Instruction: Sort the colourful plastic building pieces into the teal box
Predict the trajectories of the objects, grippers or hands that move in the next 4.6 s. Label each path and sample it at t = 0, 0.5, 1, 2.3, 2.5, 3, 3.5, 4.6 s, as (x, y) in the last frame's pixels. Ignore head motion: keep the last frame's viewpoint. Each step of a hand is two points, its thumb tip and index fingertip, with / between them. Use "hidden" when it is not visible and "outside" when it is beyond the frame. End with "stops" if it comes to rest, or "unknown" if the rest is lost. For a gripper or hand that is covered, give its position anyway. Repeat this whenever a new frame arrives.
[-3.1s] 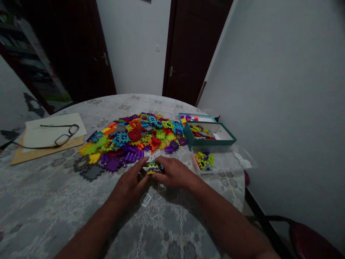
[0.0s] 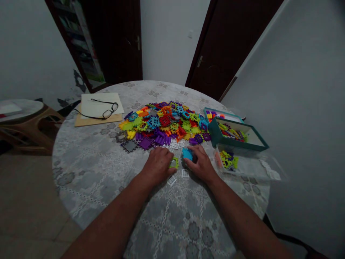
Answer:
lime green square piece: (175, 163) (175, 154) hidden hidden hidden hidden hidden hidden
light blue square piece: (187, 154) (185, 157) (185, 151) (177, 152) stops
purple curved piece: (198, 139) (198, 139) (198, 139) (191, 145) (195, 149) hidden hidden hidden
left hand: (174, 170)/(174, 160) (174, 159)/(178, 148) (187, 153)/(184, 144) (178, 154)/(177, 142) (177, 155)/(177, 143) (178, 154)/(177, 143) (179, 152)/(178, 143) (177, 151)/(178, 144)
right hand: (185, 159)/(186, 148) (182, 165)/(183, 150) (181, 158)/(182, 144) (192, 150)/(191, 146) (198, 152)/(194, 151) (219, 121)/(219, 121) (211, 125)/(209, 126) (201, 146)/(202, 141)

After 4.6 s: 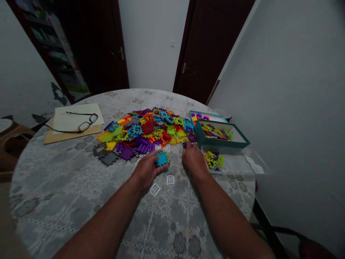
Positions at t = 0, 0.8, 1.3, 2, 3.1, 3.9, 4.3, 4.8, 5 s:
purple flat toothed piece: (185, 145) (163, 159) (160, 157) (155, 157) (160, 156) (162, 159) (164, 160) hidden hidden
orange square frame piece: hidden hidden hidden hidden (178, 157) (173, 165) (171, 160) (167, 160) (158, 154)
red square piece: hidden hidden hidden (166, 144) (172, 158) stops
left hand: (160, 159)/(162, 151) (160, 158)/(163, 150) (161, 159)/(161, 150) (156, 157)/(157, 149) (161, 157)/(159, 147) (164, 160)/(163, 150) (167, 163)/(168, 153) (168, 163)/(168, 152) (160, 158)/(158, 147)
right hand: (186, 150)/(188, 144) (169, 166)/(161, 157) (173, 151)/(171, 141) (169, 149)/(165, 142) (181, 152)/(178, 148) (174, 157)/(175, 154) (176, 156)/(177, 153) (177, 155)/(176, 153) (178, 159)/(176, 154)

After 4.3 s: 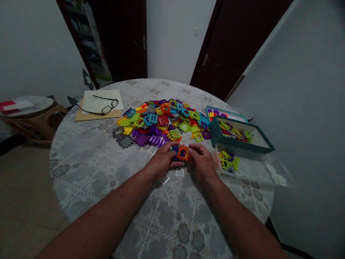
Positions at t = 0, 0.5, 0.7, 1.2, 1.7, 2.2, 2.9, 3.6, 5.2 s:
orange square frame piece: (183, 153) (179, 151) (170, 144) (170, 146) (173, 146) hidden hidden hidden hidden
red square piece: (182, 150) (181, 150) (181, 150) (182, 150) (180, 149) (169, 143) hidden hidden hidden
yellow toothed piece: hidden hidden (184, 156) (186, 155) (188, 154) (186, 155) (182, 149) (183, 158) hidden
left hand: (178, 154)/(180, 144) (180, 154)/(181, 144) (172, 148)/(171, 137) (171, 148)/(171, 139) (177, 147)/(177, 143) (170, 144)/(170, 136) (181, 148)/(178, 143) (184, 164)/(185, 140) (176, 149)/(176, 146)
right hand: (188, 148)/(190, 146) (189, 148)/(188, 146) (190, 152)/(188, 147) (183, 154)/(182, 146) (183, 156)/(183, 141) (192, 161)/(184, 148) (183, 157)/(182, 145) (182, 164)/(181, 150) (250, 139)/(249, 136)

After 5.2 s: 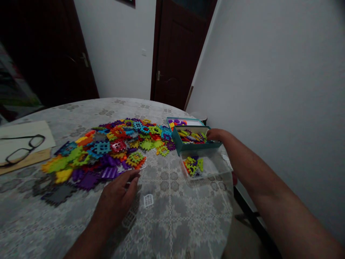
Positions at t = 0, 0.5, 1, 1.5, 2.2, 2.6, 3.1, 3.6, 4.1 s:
stack of yellow, green and orange lattice pieces: (136, 159) (136, 159) (134, 160) (146, 178) (156, 163) (156, 163) (147, 171) (139, 174) (141, 176)
small orange piece: hidden hidden hidden hidden (151, 186) (153, 190) (154, 193) stops
purple curved piece: (123, 167) (117, 177) (119, 171) (127, 178) (138, 188) (133, 197) (126, 211) stops
left hand: (137, 179)/(139, 174) (121, 175)/(125, 168) (116, 174)/(121, 168) (132, 182)/(136, 176) (146, 189)/(146, 175) (148, 191)/(146, 187) (134, 178)/(136, 171) (141, 180)/(142, 169) (136, 179)/(135, 167)
right hand: (206, 141)/(205, 138) (151, 171)/(149, 164) (137, 168)/(135, 159) (150, 183)/(142, 176) (150, 166)/(154, 159) (153, 164)/(155, 160) (143, 177)/(144, 167) (144, 177)/(139, 168) (143, 178)/(142, 163)

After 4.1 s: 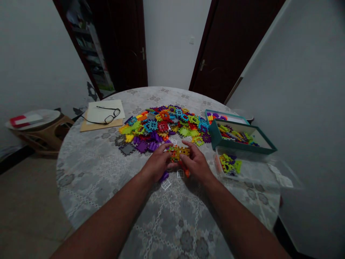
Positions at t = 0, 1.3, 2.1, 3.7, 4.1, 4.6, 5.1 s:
stack of yellow, green and orange lattice pieces: (178, 153) (151, 141) (150, 142) (148, 142) (153, 143) (151, 142) (149, 141)
small orange piece: (187, 171) (192, 150) (224, 156) stops
purple curved piece: (164, 176) (164, 176) (164, 176) (175, 143) (177, 155) hidden hidden
purple ribbed curved piece: (168, 144) (168, 144) (168, 144) (158, 153) (161, 157) stops
left hand: (175, 154)/(174, 145) (150, 140)/(150, 135) (149, 141)/(148, 134) (145, 141)/(147, 135) (152, 142)/(154, 137) (150, 141)/(151, 136) (148, 140)/(148, 135)
right hand: (180, 155)/(181, 143) (196, 157)/(189, 149) (183, 161)/(176, 153) (169, 142)/(172, 137) (170, 141)/(171, 143) (202, 116)/(206, 119) unknown

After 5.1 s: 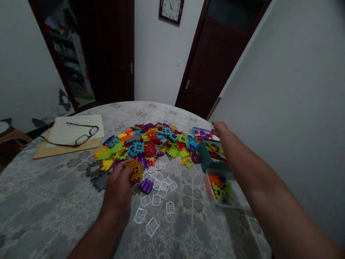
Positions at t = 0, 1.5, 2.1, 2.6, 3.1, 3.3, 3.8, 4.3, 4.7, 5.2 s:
stack of yellow, green and orange lattice pieces: (135, 170) (152, 169) (161, 175) (213, 151) (236, 152) (238, 154) (241, 156) (245, 159) stops
white window piece: (170, 208) (170, 208) (170, 208) (170, 208) (170, 208) (170, 208) (170, 208) (172, 207) (171, 209) (153, 220)
left hand: (133, 169)/(133, 162) (151, 168)/(150, 163) (163, 175)/(160, 169) (163, 175)/(159, 173) (157, 173)/(154, 172) (156, 173)/(153, 173) (157, 175)/(155, 175) (153, 181)/(156, 179) (151, 179)/(154, 178) (137, 228)/(140, 213)

